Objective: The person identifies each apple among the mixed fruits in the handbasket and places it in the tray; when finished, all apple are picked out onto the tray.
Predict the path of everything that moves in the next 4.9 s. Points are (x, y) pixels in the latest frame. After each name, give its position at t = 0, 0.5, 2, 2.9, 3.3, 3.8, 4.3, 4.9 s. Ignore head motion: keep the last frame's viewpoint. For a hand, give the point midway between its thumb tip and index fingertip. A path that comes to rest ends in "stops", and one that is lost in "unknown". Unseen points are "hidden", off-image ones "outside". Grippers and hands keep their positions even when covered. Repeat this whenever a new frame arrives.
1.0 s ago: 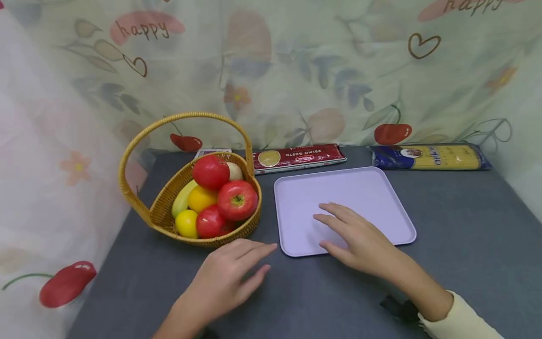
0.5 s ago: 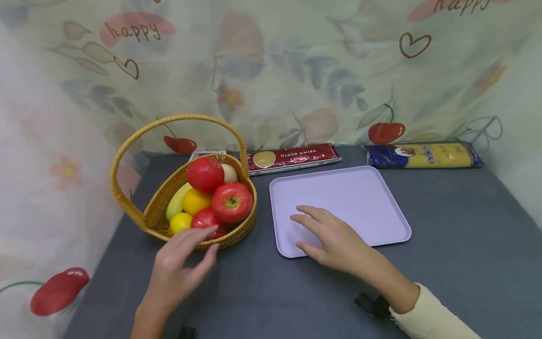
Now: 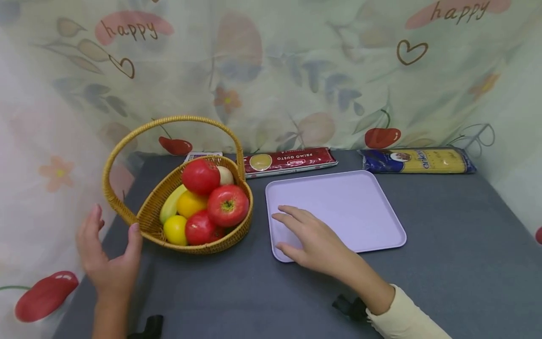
red apple: (228, 205) (228, 205) (226, 206) (232, 202) (247, 190) (272, 180) (280, 180) (282, 187)
left hand: (125, 214) (137, 218) (127, 198) stops
right hand: (275, 228) (253, 212) (229, 206) (235, 200) (248, 188) (272, 178) (280, 178) (282, 183)

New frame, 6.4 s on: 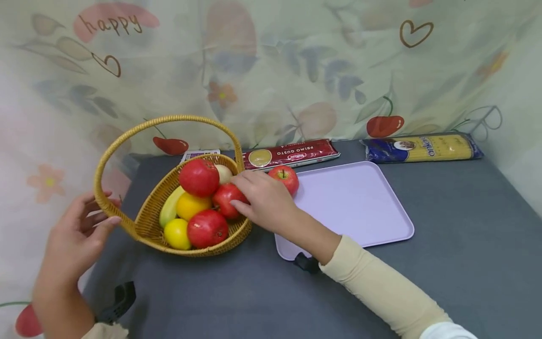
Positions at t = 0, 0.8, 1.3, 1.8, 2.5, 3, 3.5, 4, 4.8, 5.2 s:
red apple: (199, 177) (199, 177) (196, 174) (197, 172) (201, 175) (204, 176) (205, 180) (208, 188) (221, 197) (231, 199)
right hand: (233, 191) (192, 180) (190, 188) (191, 182) (199, 178) (201, 177) (203, 179) (207, 186) (221, 194) (230, 197)

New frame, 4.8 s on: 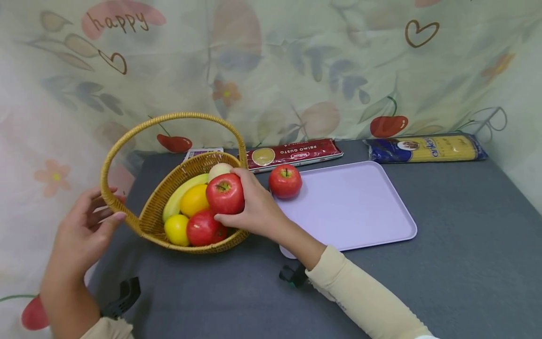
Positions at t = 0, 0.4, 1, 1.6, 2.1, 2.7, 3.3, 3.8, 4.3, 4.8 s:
red apple: (225, 194) (235, 197) (249, 194) (275, 179) (307, 168) (323, 170) (319, 176) stops
right hand: (224, 192) (233, 194) (248, 190) (274, 176) (304, 165) (319, 167) (317, 175) (319, 174) (293, 175) (234, 199)

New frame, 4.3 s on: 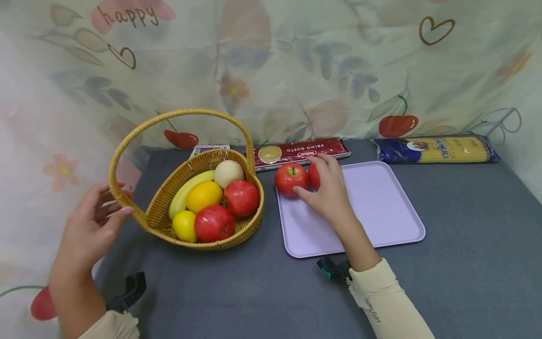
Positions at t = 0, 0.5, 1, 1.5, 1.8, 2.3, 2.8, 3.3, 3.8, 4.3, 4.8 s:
red apple: (241, 198) (241, 198) (237, 197) (236, 195) (232, 190) (229, 186) (228, 188) (234, 192) (251, 192) (277, 186) (276, 193)
right hand: (300, 173) (240, 196) (231, 190) (233, 188) (232, 190) (231, 186) (231, 185) (240, 186) (256, 186) (282, 182) (280, 187)

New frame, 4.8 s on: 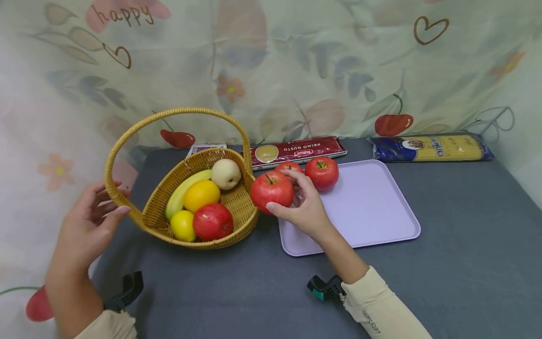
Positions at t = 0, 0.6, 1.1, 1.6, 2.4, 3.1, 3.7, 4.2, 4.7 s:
red apple: (272, 192) (273, 200) (274, 201) (286, 193) (353, 160) (369, 169) (363, 171) (356, 169) (355, 168)
right hand: (277, 186) (277, 195) (277, 197) (289, 187) (354, 154) (368, 163) (360, 166) (359, 165) (350, 161)

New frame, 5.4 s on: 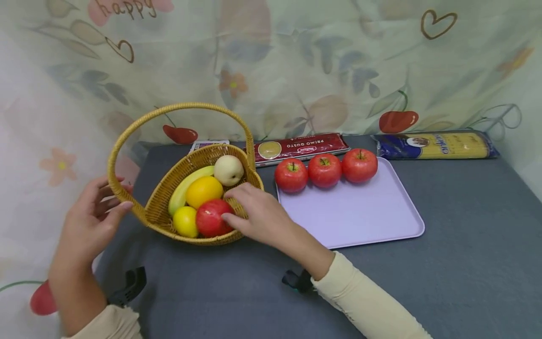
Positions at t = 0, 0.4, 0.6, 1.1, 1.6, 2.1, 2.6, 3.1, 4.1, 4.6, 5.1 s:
red apple: (215, 218) (213, 219) (214, 219) (221, 217) (215, 213) (214, 208) (213, 202) (220, 204) (261, 199) (287, 200) (297, 207)
right hand: (227, 206) (206, 215) (207, 218) (217, 218) (216, 215) (215, 212) (216, 208) (222, 210) (262, 208) (284, 205) (294, 212)

